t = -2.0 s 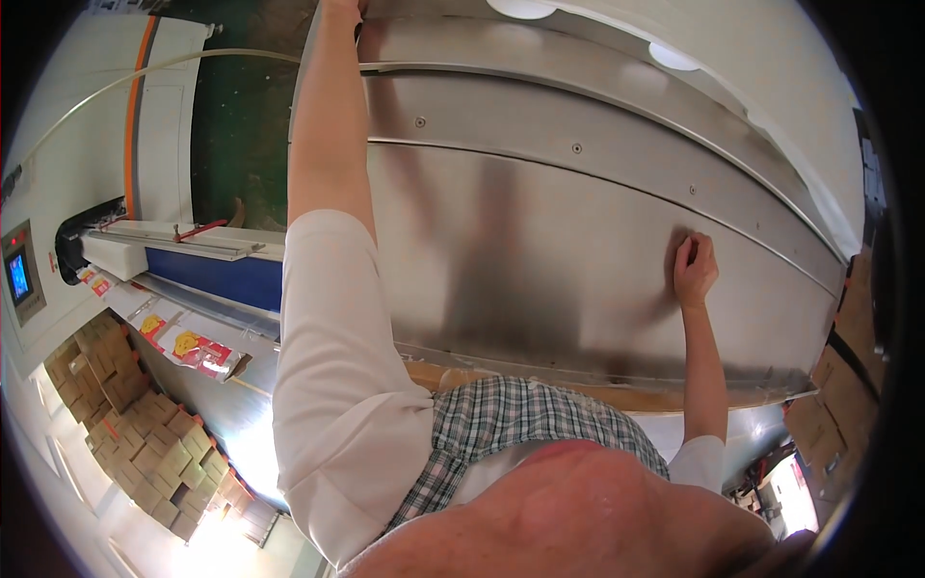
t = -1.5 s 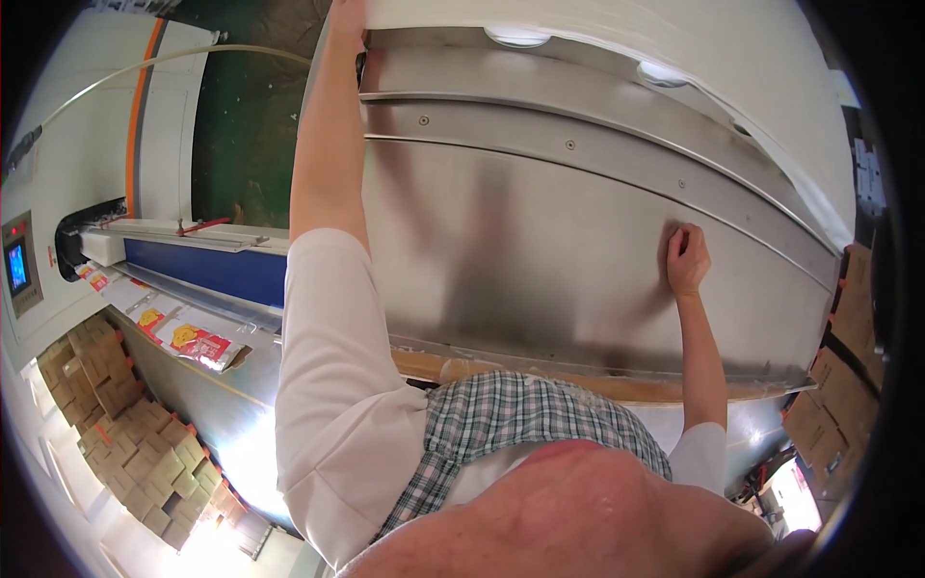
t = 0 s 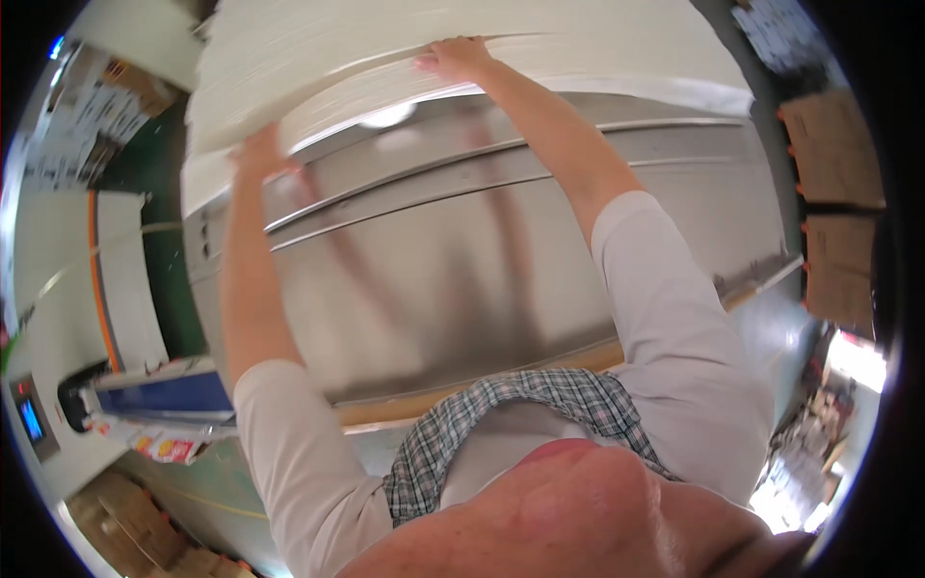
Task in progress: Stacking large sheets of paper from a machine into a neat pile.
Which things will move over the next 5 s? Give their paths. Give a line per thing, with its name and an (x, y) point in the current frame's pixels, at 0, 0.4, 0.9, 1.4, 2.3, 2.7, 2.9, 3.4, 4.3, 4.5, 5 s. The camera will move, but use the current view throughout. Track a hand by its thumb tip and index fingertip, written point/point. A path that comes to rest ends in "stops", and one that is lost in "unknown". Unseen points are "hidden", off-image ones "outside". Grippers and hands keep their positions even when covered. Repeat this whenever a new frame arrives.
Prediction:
long bundle of white paper sheets: (412, 87) (522, 74) (545, 72) (584, 74) (569, 315) (560, 305) (543, 275) (501, 255) (527, 248) (491, 253) (419, 270)
left hand: (289, 170)/(269, 122) (254, 197)/(241, 148) (226, 211)/(217, 168) (213, 169)/(196, 138) (294, 392)/(276, 370) (276, 389)/(265, 356) (260, 338)/(264, 315) (339, 288)/(342, 269) (328, 311)/(316, 296) (279, 318)/(260, 305) (212, 327)/(196, 320)
right hand: (413, 65)/(430, 53) (637, 76)/(623, 46) (705, 89)/(697, 62) (739, 87)/(744, 67) (749, 251)/(750, 230) (755, 239)/(747, 218) (747, 210)/(731, 192) (718, 169)/(710, 158) (659, 226)/(658, 221) (624, 231)/(621, 221) (526, 271)/(510, 265)

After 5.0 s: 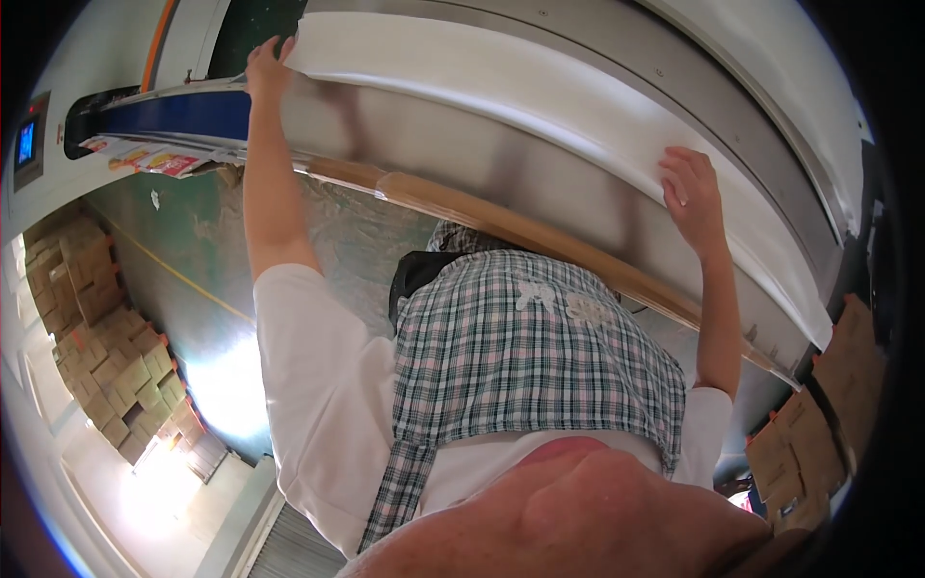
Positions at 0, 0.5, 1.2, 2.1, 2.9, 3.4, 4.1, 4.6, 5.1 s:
long bundle of white paper sheets: (578, 104) (588, 114) (622, 152) (677, 174) (690, 181) (693, 181) (683, 182) (676, 180) (694, 193)
left hand: (289, 49)/(275, 37) (399, 9)/(387, 16) (345, 69)/(332, 65) (420, 90)/(391, 63) (425, 91)/(398, 68) (424, 92)/(396, 68) (423, 91)/(398, 66) (431, 99)/(405, 70) (575, 167)/(579, 154)
right hand: (674, 181)/(669, 164) (660, 162)/(661, 154) (779, 259)/(784, 245) (812, 277)/(818, 270) (820, 286)/(828, 284) (819, 290)/(825, 291) (824, 296)/(823, 290) (817, 244)/(818, 242) (819, 246)/(820, 246)

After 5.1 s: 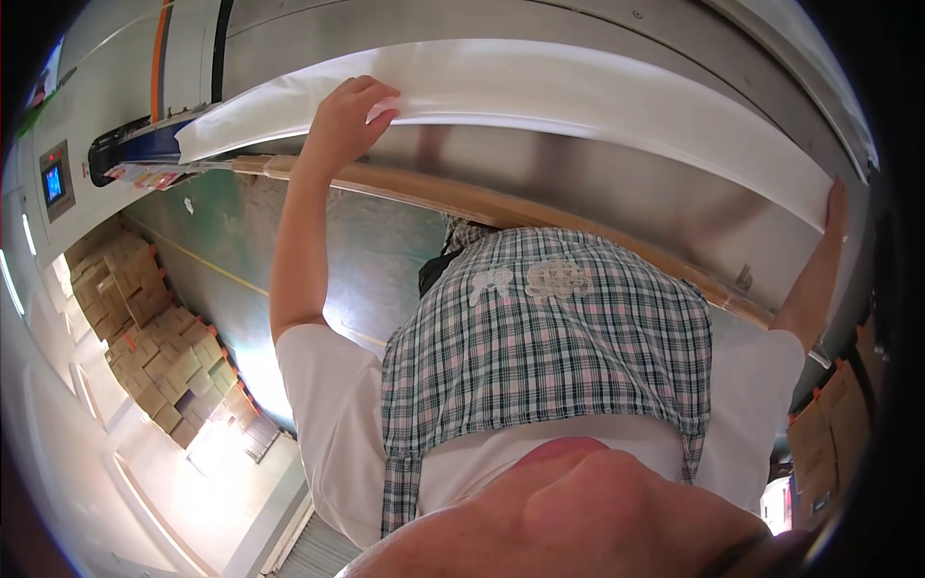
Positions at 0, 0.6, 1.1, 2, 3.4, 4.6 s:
long bundle of white paper sheets: (535, 87) (524, 88) (516, 87) (402, 115) (144, 158) (144, 158)
left hand: (391, 108)/(393, 96) (388, 120)/(387, 103) (391, 122)/(371, 82) (335, 138)/(313, 116) (301, 27)/(302, 12) outside
right hand: (837, 174)/(840, 176) (834, 170)/(836, 175) (834, 172)/(838, 175) (742, 201)/(736, 162) (508, 16)/(515, 12) (516, 27)/(519, 27)

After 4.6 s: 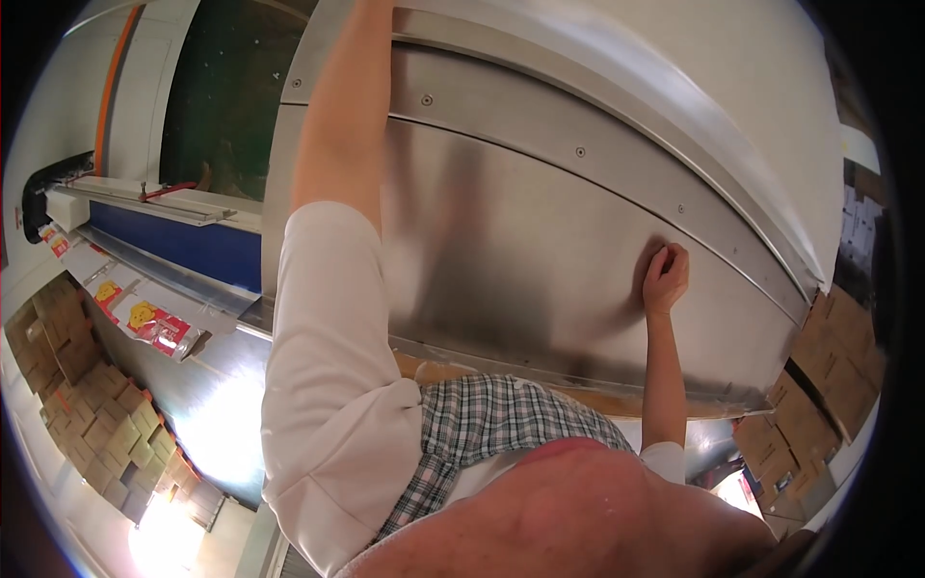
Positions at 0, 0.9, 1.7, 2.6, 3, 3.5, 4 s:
long bundle of white paper sheets: hidden hidden hidden (648, 86) (719, 148) (733, 179) (757, 234)
left hand: outside outside outside (492, 58)/outside (395, 70)/outside (326, 77)/(347, 12) (404, 26)/outside
right hand: (665, 247)/(667, 247) (658, 244)/(659, 244) (654, 245)/(656, 245) (709, 104)/(715, 101) (784, 237)/(795, 200) (799, 273)/(816, 250) (813, 307)/(827, 301)

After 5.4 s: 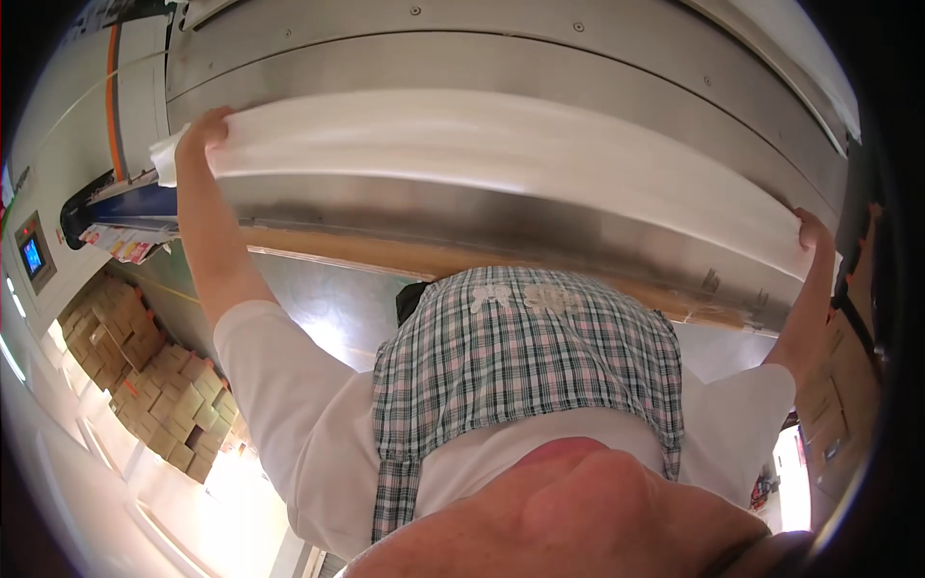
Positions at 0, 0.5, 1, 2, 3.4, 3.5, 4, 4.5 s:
long bundle of white paper sheets: (506, 142) (512, 122) (380, 130) (392, 154) (495, 228) (494, 199) (492, 197) (458, 199)
left hand: (214, 135)/(233, 116) (332, 142)/(343, 122) (267, 156)/(263, 144) (266, 115)/(268, 115) unknown
right hand: (807, 248)/(796, 213) (765, 191)/(776, 168) (483, 172)/(458, 155) (395, 190)/(377, 180) (772, 267)/(772, 259) (752, 256)/(747, 252) (767, 224)/(772, 215) (754, 201)/(753, 195)

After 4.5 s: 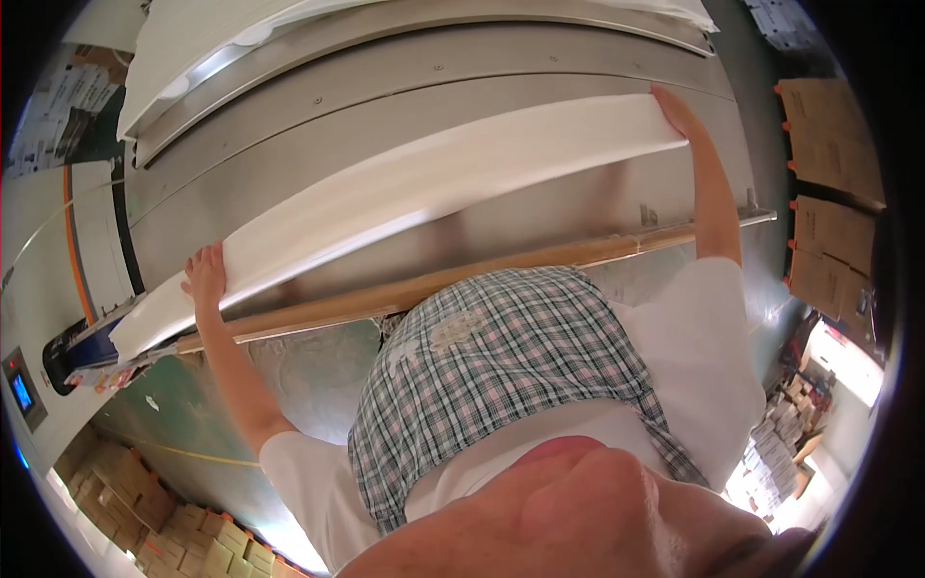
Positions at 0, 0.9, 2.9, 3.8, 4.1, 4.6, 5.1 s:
long bundle of white paper sheets: (405, 188) (211, 291) (64, 390) (64, 390) hidden hidden hidden
left hand: (218, 247)/(211, 246) (239, 295)/(218, 283) (118, 528)/(108, 548) unknown
right hand: (653, 86)/(652, 90) (393, 204)/(387, 188) (452, 132)/(460, 118) (452, 132)/(460, 119) (449, 133)/(455, 121) (444, 136)/(450, 123) (445, 140)/(450, 127)

